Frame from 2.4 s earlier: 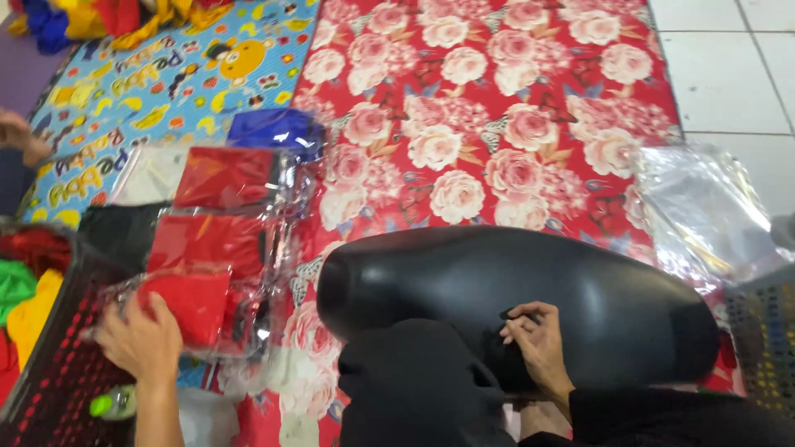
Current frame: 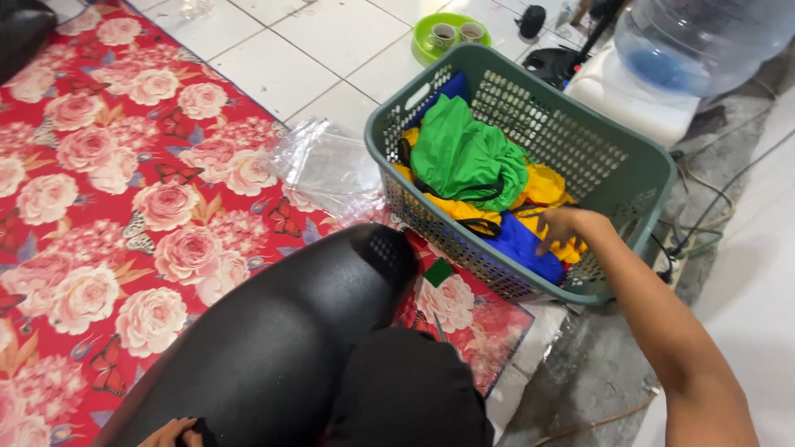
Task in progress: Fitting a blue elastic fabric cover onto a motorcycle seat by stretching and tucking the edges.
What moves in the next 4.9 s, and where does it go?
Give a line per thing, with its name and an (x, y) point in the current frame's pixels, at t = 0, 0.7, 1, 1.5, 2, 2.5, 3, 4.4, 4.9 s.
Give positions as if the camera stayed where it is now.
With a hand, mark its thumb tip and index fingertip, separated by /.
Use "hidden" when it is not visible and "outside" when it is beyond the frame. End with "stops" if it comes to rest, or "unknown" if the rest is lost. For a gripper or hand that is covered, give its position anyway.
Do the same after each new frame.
blue elastic fabric seat cover: (524, 248) (483, 219) (457, 201) (389, 153) (263, 224) (177, 368) (154, 324) (245, 289) (242, 338)

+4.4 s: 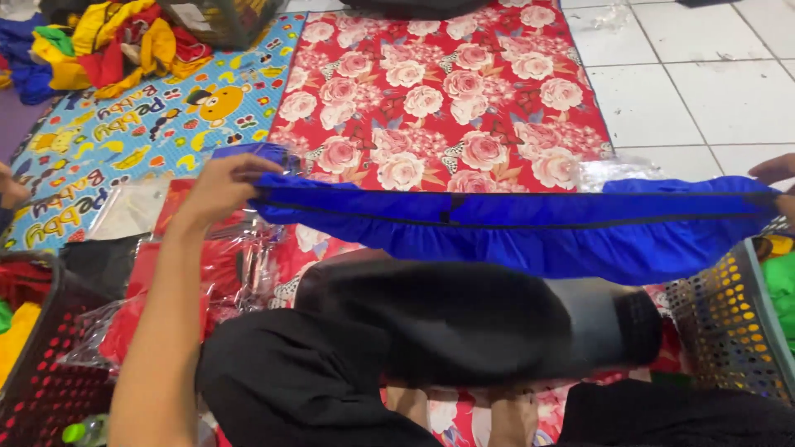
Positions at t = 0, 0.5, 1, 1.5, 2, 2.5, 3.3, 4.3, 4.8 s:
blue elastic fabric seat cover: (509, 227) (488, 260) (495, 208) (461, 282) (459, 268) (470, 266) (482, 274) (477, 273) (475, 266)
left hand: (255, 198)/(276, 166) (257, 248)/(255, 255) (267, 260)/(275, 236) (291, 330)/(298, 327) (417, 310)/(414, 297) (427, 272)/(435, 268) (441, 290)/(439, 282) (451, 325)/(455, 317) (442, 287)/(442, 288)

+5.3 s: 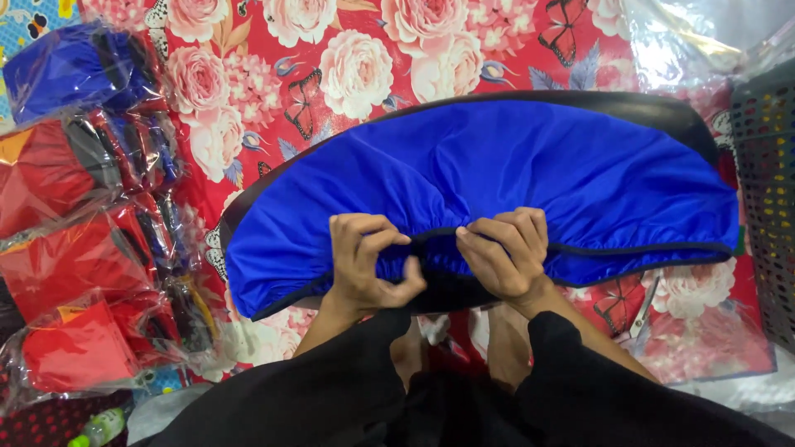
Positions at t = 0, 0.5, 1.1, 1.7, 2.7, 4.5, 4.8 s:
blue elastic fabric seat cover: (478, 192) (490, 194) (489, 196) (471, 195) (464, 209) (447, 201) (444, 204)
left hand: (414, 245)/(406, 237) (420, 227)/(418, 236) (384, 233)/(388, 247) (403, 232)/(409, 233) (407, 240)/(408, 233) (432, 225)/(436, 202) (436, 237)/(442, 215)
right hand: (457, 222)/(461, 233) (467, 232)/(466, 242) (529, 226)/(523, 236) (492, 223)/(492, 222) (496, 221)/(494, 220) unknown

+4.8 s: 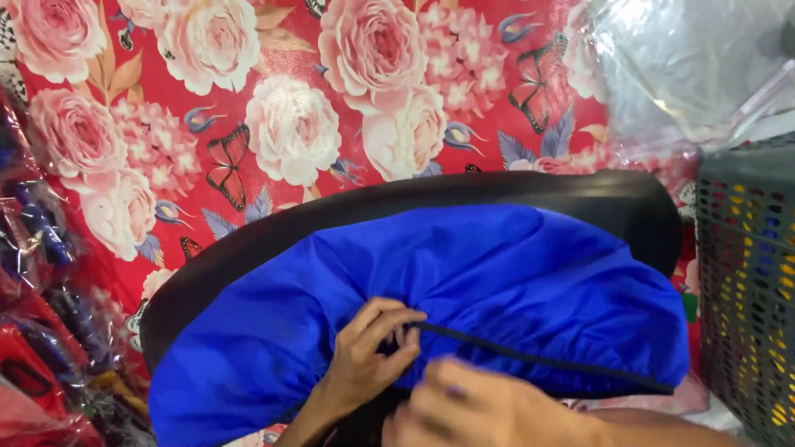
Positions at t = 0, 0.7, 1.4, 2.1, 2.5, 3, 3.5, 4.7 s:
blue elastic fabric seat cover: (422, 298) (424, 314) (447, 336) (424, 322) (429, 319) (432, 330) (420, 344) (404, 343)
left hand: (415, 336)/(421, 316) (404, 414)/(415, 398) (378, 385)/(369, 408) (397, 367)/(400, 361) (366, 339)/(375, 344) (389, 379)/(400, 390) (436, 400)/(429, 402) (402, 374)/(407, 371)
right hand: (426, 406)/(394, 417) (485, 370)/(479, 367) (557, 392)/(555, 398) (495, 387)/(483, 378) (528, 363)/(517, 362) (505, 368)/(506, 381) (484, 397)/(483, 393) (508, 400)/(499, 383)

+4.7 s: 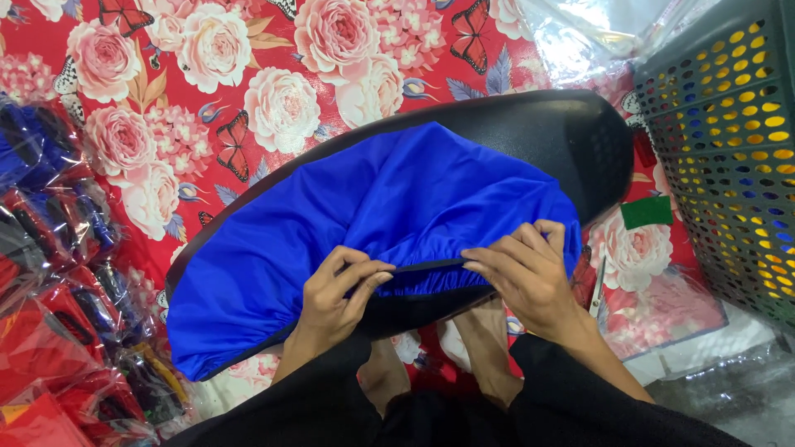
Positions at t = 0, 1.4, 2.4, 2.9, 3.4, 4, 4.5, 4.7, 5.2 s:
left hand: (385, 270)/(390, 266) (435, 283)/(418, 281) (361, 267)/(372, 266) (370, 274)/(372, 278) (400, 281)/(405, 282) (367, 266)/(371, 294) (399, 287)/(401, 275) (371, 278)/(371, 284) (446, 276)/(437, 284)
right hand: (472, 254)/(464, 244) (466, 276)/(471, 279) (531, 248)/(529, 257) (544, 245)/(540, 259) (485, 265)/(478, 274) (521, 253)/(514, 270) (490, 274)/(484, 265) (502, 255)/(503, 262) (470, 281)/(468, 281)

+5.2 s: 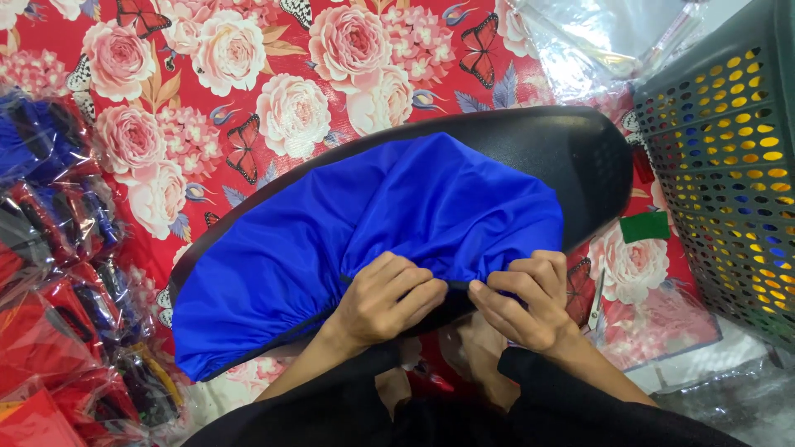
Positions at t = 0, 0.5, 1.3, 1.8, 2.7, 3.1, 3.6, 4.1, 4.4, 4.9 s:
blue elastic fabric seat cover: (373, 233) (367, 236) (368, 237) (365, 237) (359, 241) (357, 241) (421, 226) (447, 233) stops
left hand: (448, 279)/(439, 288) (394, 289)/(392, 288) (391, 285)/(389, 284) (380, 261)/(390, 280) (381, 279)/(392, 297) (438, 285)/(429, 286) (395, 295)/(391, 291) (355, 268)/(360, 279) (355, 266)/(359, 276) (370, 259)/(381, 267)
right hand: (471, 285)/(469, 285) (528, 272)/(514, 278) (530, 258)/(519, 270) (500, 256)/(496, 279) (490, 254)/(495, 261) (461, 288)/(454, 285) (555, 272)/(539, 272) (531, 239)/(520, 247) (532, 231)/(528, 245) (496, 242)/(484, 253)

